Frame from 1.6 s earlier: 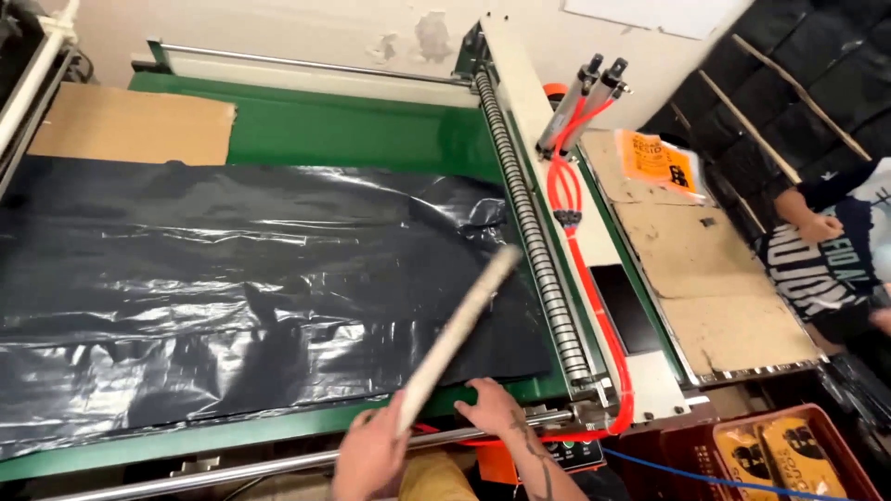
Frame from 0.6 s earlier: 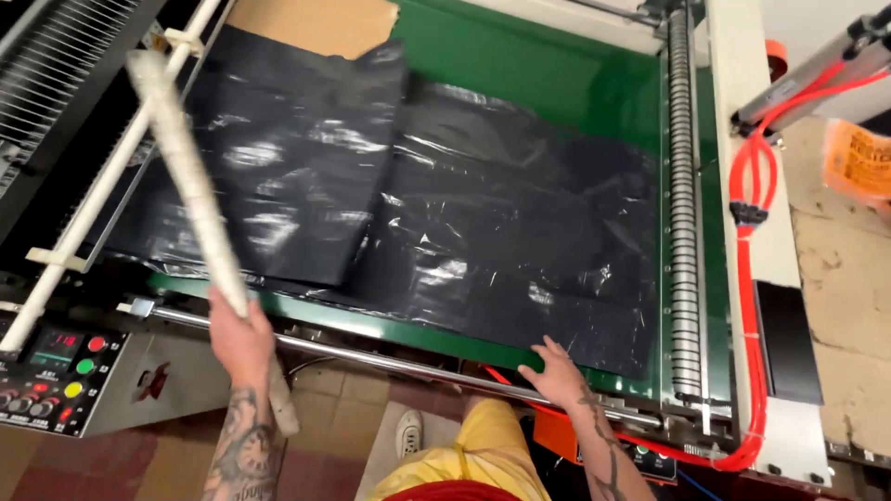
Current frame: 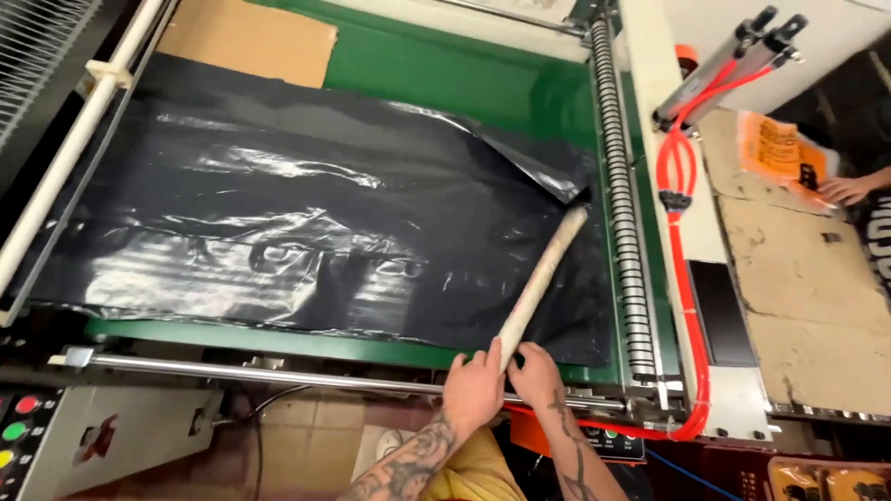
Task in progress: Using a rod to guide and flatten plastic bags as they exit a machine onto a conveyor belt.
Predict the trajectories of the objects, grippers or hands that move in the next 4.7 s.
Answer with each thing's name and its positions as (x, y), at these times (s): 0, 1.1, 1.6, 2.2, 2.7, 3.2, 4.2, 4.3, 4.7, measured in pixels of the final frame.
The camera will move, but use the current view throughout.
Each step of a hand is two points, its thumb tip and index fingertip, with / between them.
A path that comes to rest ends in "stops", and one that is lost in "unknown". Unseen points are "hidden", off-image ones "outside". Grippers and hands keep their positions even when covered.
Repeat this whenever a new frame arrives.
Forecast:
long white wrapped rod: (526, 306) (132, 281) (128, 246) (139, 265) (168, 255) (148, 293) (463, 300) (411, 290) (194, 278)
left hand: (502, 373)/(496, 339) (188, 335)/(137, 328) (202, 339)/(153, 332) (206, 343)/(160, 338) (212, 331)/(169, 320) (199, 329)/(150, 327) (421, 370)/(419, 333) (381, 363)/(373, 326) (211, 335)/(178, 312)
right hand: (508, 358)/(509, 353) (497, 365)/(514, 348) (529, 376)/(543, 405) (541, 383)/(548, 409) unknown

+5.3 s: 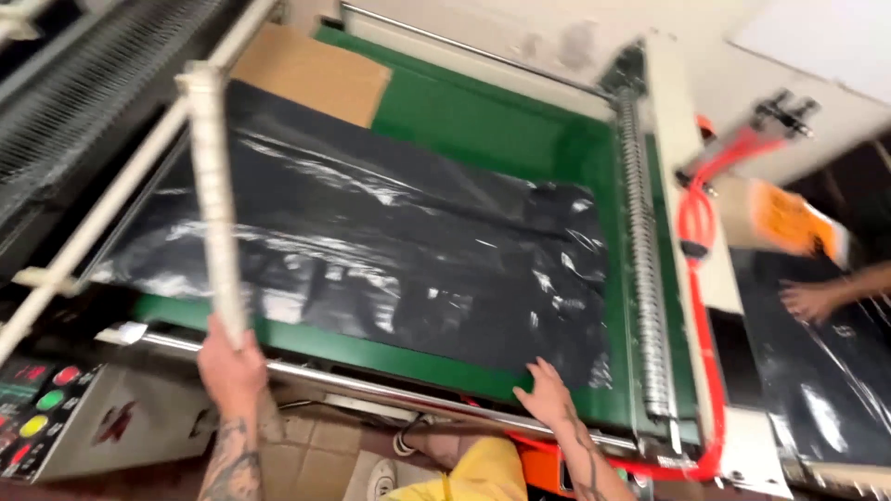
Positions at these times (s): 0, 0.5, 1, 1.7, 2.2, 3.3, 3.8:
long white wrapped rod: (223, 264) (204, 270) (492, 337) (330, 285) (181, 282) (458, 319) (183, 273)
left hand: (248, 334)/(226, 323) (243, 332)/(202, 320) (479, 393)/(471, 359) (324, 356)/(303, 329) (221, 331)/(179, 323) (430, 383)/(423, 348) (221, 333)/(181, 321)

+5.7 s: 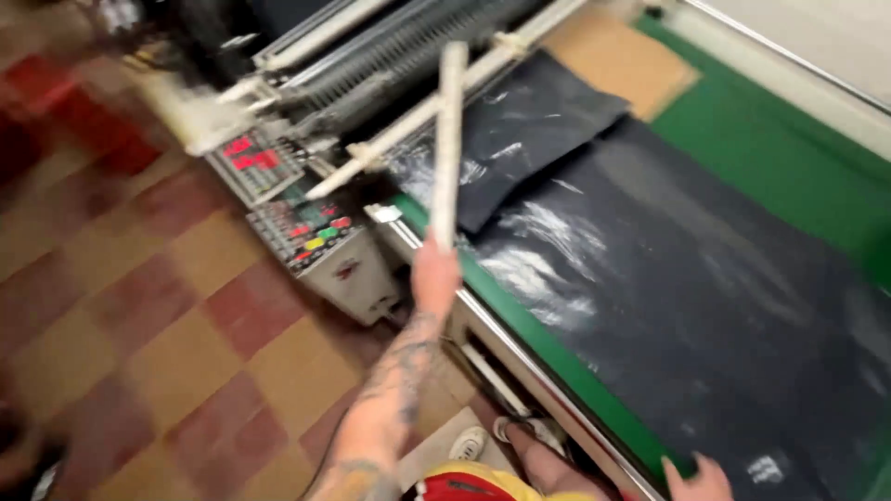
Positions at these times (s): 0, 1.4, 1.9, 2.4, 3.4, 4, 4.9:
long white wrapped rod: (444, 195) (448, 187) (515, 242) (713, 430) (445, 181) (669, 425) (483, 203)
left hand: (455, 251)/(431, 230) (449, 249)/(430, 226) (495, 291)/(488, 261) (653, 465)/(672, 425) (438, 244)/(431, 211) (638, 455)/(658, 418) (475, 273)/(457, 247)
right hand: (663, 461)/(692, 450) (673, 466)/(699, 467) (667, 466)/(690, 460) (687, 464)/(684, 482) (678, 470)/(701, 468) (676, 467)/(695, 467) (699, 467)/(716, 482)

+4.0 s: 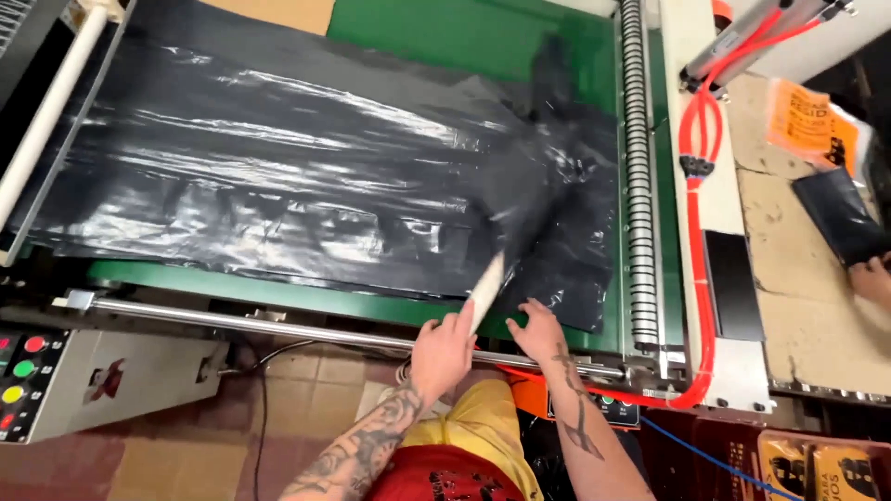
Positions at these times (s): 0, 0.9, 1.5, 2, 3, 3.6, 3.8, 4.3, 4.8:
long white wrapped rod: (480, 299) (185, 218) (429, 306) (526, 291) (230, 240) (515, 265) (474, 263) (136, 215) (277, 248)
left hand: (475, 338)/(470, 300) (234, 294)/(194, 282) (440, 333)/(420, 301) (487, 350)/(492, 313) (255, 296)/(223, 274) (483, 338)/(481, 303) (446, 331)/(441, 299) (204, 297)/(155, 284) (298, 306)/(266, 286)

